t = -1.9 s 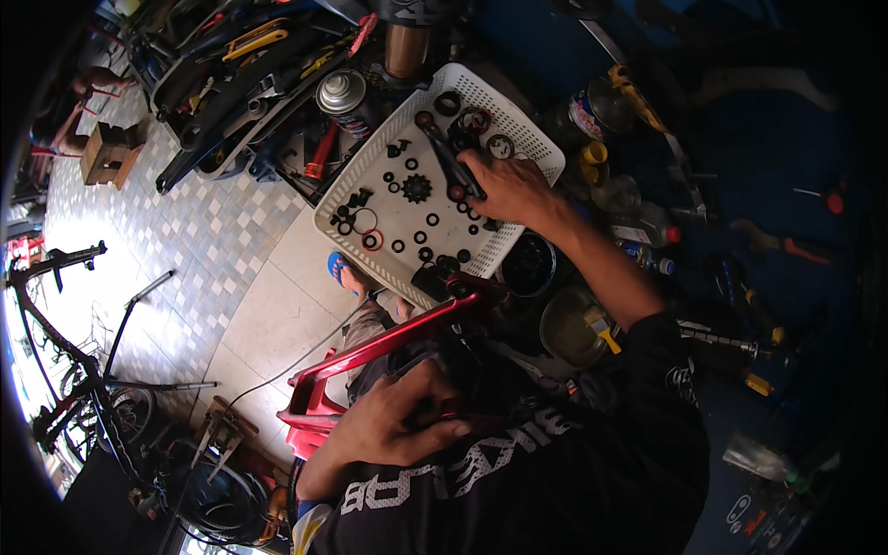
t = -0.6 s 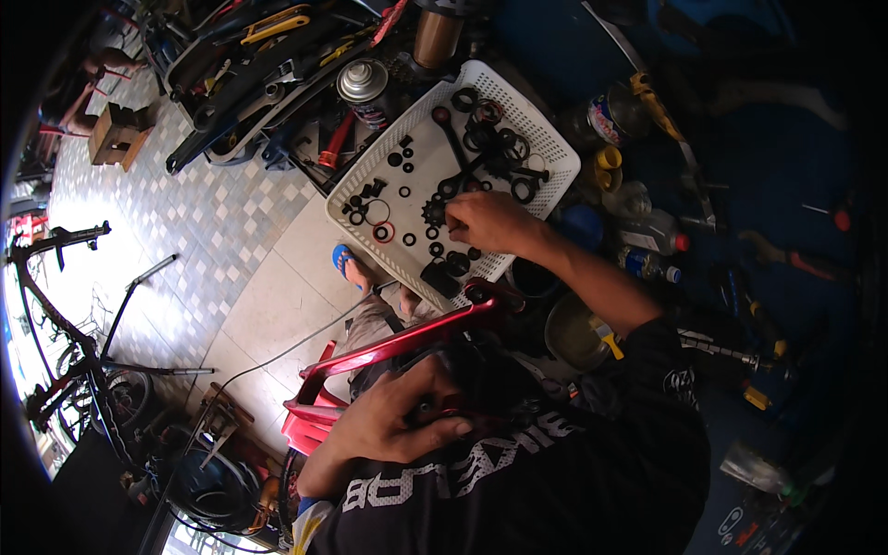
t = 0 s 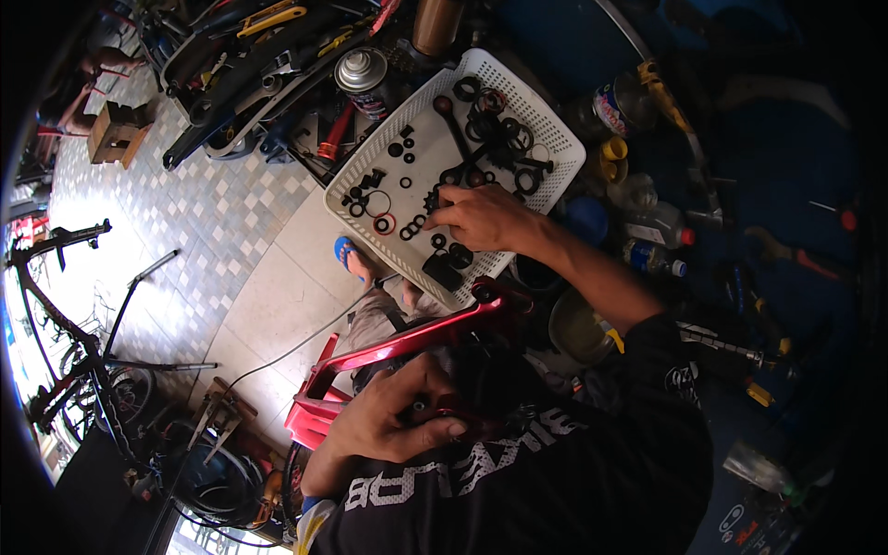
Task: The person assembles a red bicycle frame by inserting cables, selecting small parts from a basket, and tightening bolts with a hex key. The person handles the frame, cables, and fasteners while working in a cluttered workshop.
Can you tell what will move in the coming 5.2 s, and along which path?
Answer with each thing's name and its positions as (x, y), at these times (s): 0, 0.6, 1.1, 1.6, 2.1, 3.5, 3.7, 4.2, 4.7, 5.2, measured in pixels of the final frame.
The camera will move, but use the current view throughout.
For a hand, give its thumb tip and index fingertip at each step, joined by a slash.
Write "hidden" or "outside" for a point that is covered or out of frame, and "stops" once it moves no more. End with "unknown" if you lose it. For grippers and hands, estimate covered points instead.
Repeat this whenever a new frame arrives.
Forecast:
red bicycle seatstay: (405, 343) (403, 341) (408, 342) (415, 346) (418, 347) (410, 352) (408, 350) (402, 351) (398, 357) (388, 397)
left hand: (458, 429)/(447, 402) (460, 427)/(449, 398) (461, 430)/(449, 400) (460, 432)/(448, 401) (461, 434)/(447, 405) (458, 439)/(442, 411) (457, 436)/(442, 409) (455, 433)/(442, 403) (450, 434)/(437, 406) (360, 355)/(363, 334)
right hand: (457, 225)/(437, 225) (467, 222)/(454, 222) (496, 162)/(464, 137) (510, 171)/(485, 171) (502, 187)/(498, 177) (474, 224)/(480, 205) (460, 244)/(457, 226) (446, 254)/(450, 240) (440, 216)/(443, 200) (459, 172)/(436, 149)

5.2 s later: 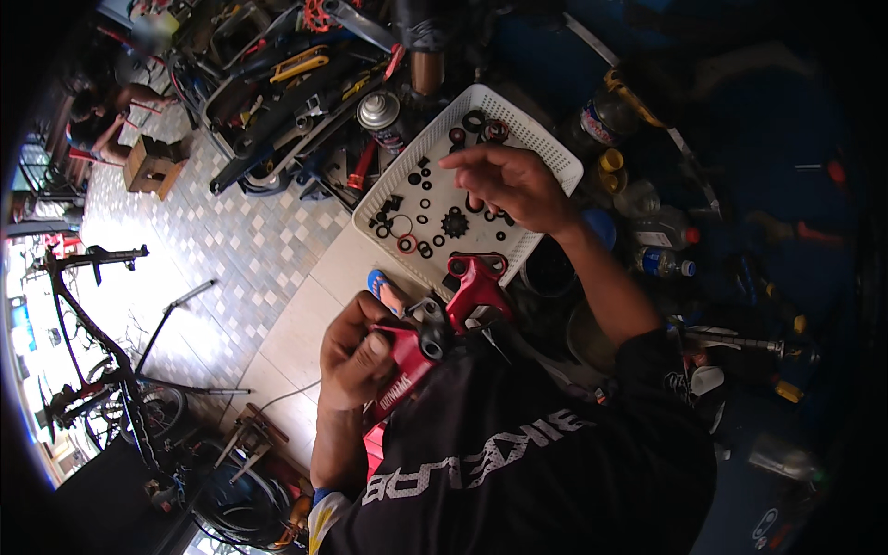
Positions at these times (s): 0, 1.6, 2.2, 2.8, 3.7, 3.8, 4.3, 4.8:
red bicycle seatstay: (402, 377) (425, 324) (410, 312) (390, 318) (412, 310) (416, 310) (420, 326) (421, 335)
left hand: (378, 336)/(383, 326) (420, 231)/(426, 247) (362, 218)/(392, 217) (318, 230)/(360, 217) (355, 209)/(384, 213) (363, 209)/(392, 219) (377, 203)/(399, 196) (387, 203)/(419, 211)
right hand: (461, 189)/(442, 172) (459, 238)/(464, 222) (445, 168)/(443, 151) (458, 182)/(444, 193) (475, 154)/(471, 137) (469, 193)/(465, 162) (411, 240)/(408, 200) (417, 235)/(428, 207)

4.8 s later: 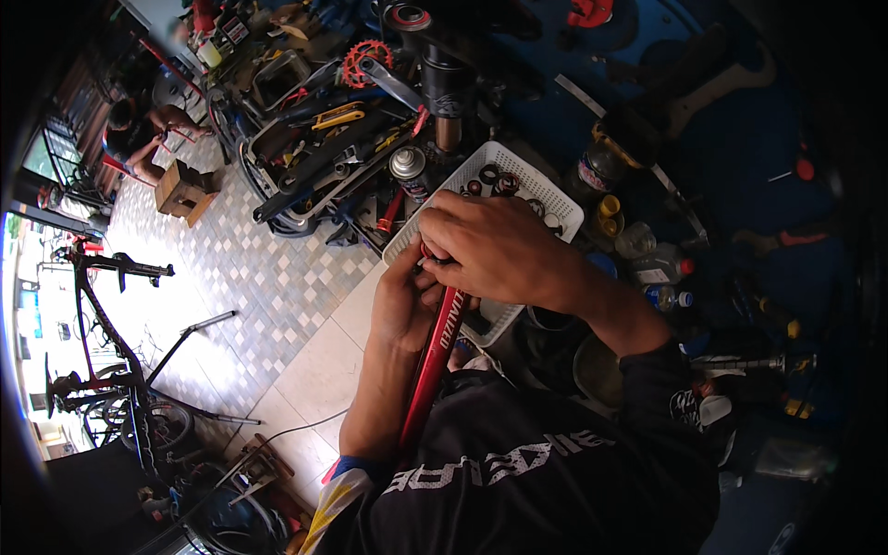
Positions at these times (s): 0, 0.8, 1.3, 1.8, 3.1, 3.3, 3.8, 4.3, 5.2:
red bicycle seatstay: (437, 347) (440, 330) (438, 322) (435, 326) (341, 347) (347, 347) (355, 338) (379, 343) (393, 363)
small black spacer ring: hidden hidden hidden hidden (446, 288) (446, 288) (436, 292) (415, 299) (356, 295)
left hand: (414, 238)/(439, 245) (414, 243)/(441, 242) (410, 244)/(434, 239) (376, 239)/(437, 266) (292, 312)/(332, 283) (295, 302)/(333, 279) (316, 298)/(326, 271) (343, 297)/(351, 281) (371, 300)/(374, 296)
right hand: (438, 261)/(447, 239) (453, 224)/(446, 192) (452, 214)/(441, 190) (454, 213)/(448, 190) (455, 271)/(453, 269) (451, 288)/(453, 284) (449, 290)/(449, 279) (439, 306)/(428, 306) (405, 297)/(379, 281)

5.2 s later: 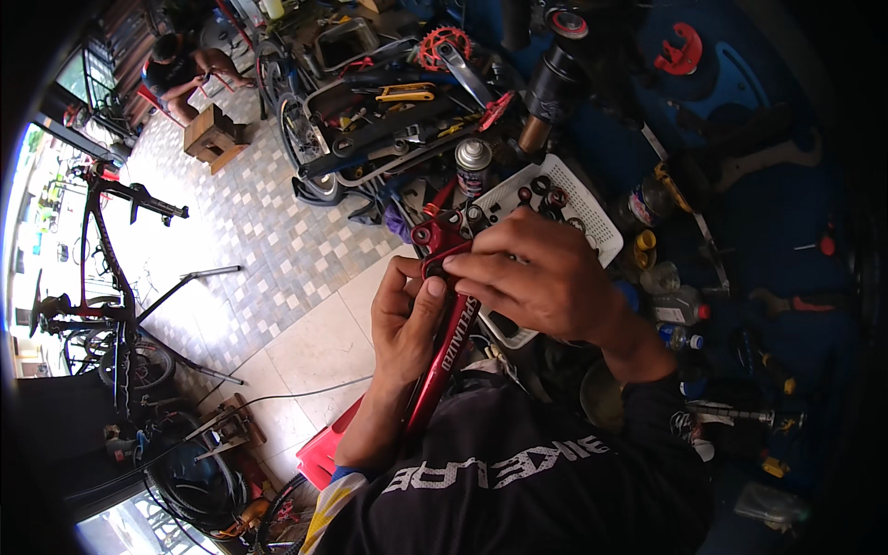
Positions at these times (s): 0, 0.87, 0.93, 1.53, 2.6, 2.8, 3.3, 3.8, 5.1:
red bicycle seatstay: (447, 347) (419, 362) (417, 361) (406, 333) (444, 369) (441, 372) (446, 370) (476, 307) (390, 327)
small black spacer ring: (436, 269) (467, 260) (467, 258) (448, 317) (440, 332) hidden hidden hidden hidden
left hand: (434, 279)/(435, 276) (385, 309)/(388, 319) (383, 311)/(387, 319) (449, 371)/(441, 358) (425, 371)/(430, 366) (423, 371)/(425, 360) (420, 365)/(414, 352) (365, 360)/(373, 354) (316, 341)/(318, 334)
right hand: (478, 283)/(460, 261) (473, 263)/(464, 246) (475, 263)/(464, 245) (457, 318)/(456, 306) (450, 327)/(445, 319) (446, 342)/(441, 334) (443, 354)/(433, 340) (434, 378)/(403, 361) (487, 259)/(488, 257)

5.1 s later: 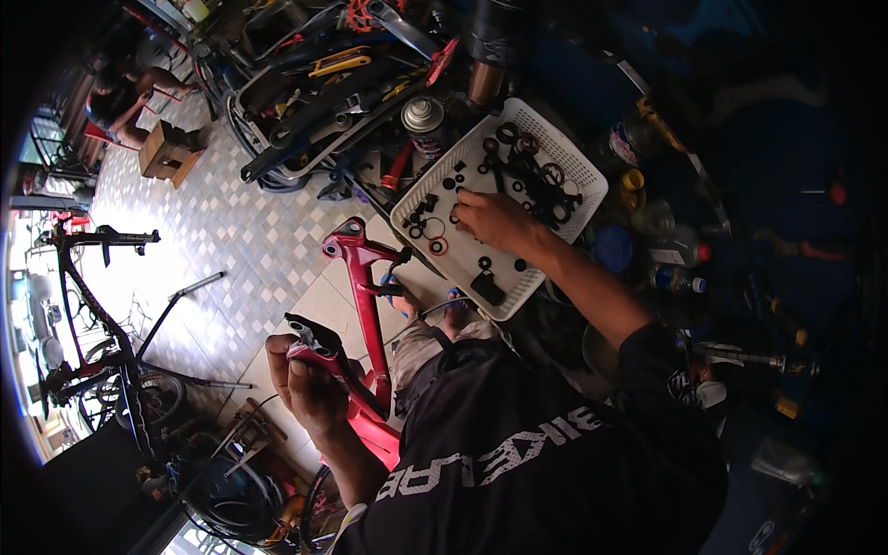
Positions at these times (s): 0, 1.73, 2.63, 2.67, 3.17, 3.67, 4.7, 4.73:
red bicycle seatstay: (364, 326) (408, 333) (381, 361) (381, 361) (385, 355) (381, 360) (290, 407) (283, 414)
small black spacer ring: (457, 222) hidden hidden hidden (444, 238) (431, 244) hidden hidden
left hand: (290, 360)/(292, 350) (395, 374)/(387, 357) (463, 361)/(444, 339) (463, 361)/(444, 339) (445, 361)/(431, 346) (451, 363)/(436, 345) (327, 403)/(304, 385) (313, 408)/(293, 392)
right hand: (461, 223)/(462, 220) (434, 259)/(435, 248) (431, 263)/(434, 251) (431, 262)/(434, 250) (449, 256)/(435, 235) (434, 232)/(432, 227) (303, 306)/(305, 297) (291, 313)/(294, 304)

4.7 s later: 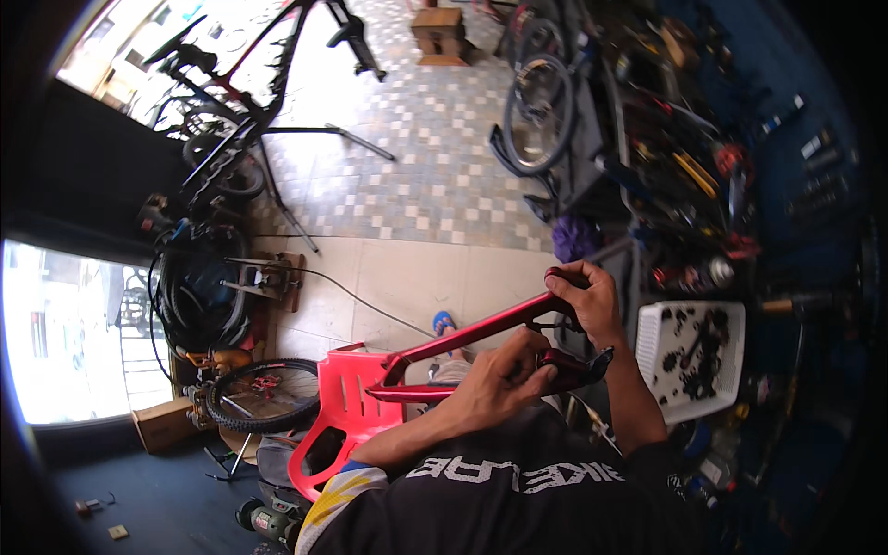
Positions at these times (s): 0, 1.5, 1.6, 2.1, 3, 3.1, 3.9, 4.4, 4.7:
red bicycle seatstay: (465, 339) (212, 150) (205, 150) (193, 166) (215, 178) stops
left hand: (551, 373)/(545, 345) (211, 199)/(206, 189) (203, 198)/(198, 189) (183, 198)/(180, 194) (204, 213)/(203, 210) (204, 212)/(203, 210) (209, 209)/(205, 208) (213, 209)/(211, 201) (209, 216)/(207, 205)
right hand: (550, 280)/(552, 275) (191, 158)/(187, 153) (183, 159)/(180, 154) (172, 175)/(172, 180) (198, 192)/(198, 195) (199, 192)/(199, 194) (198, 188)/(200, 189) (202, 194)/(204, 190) (183, 201)/(188, 186)

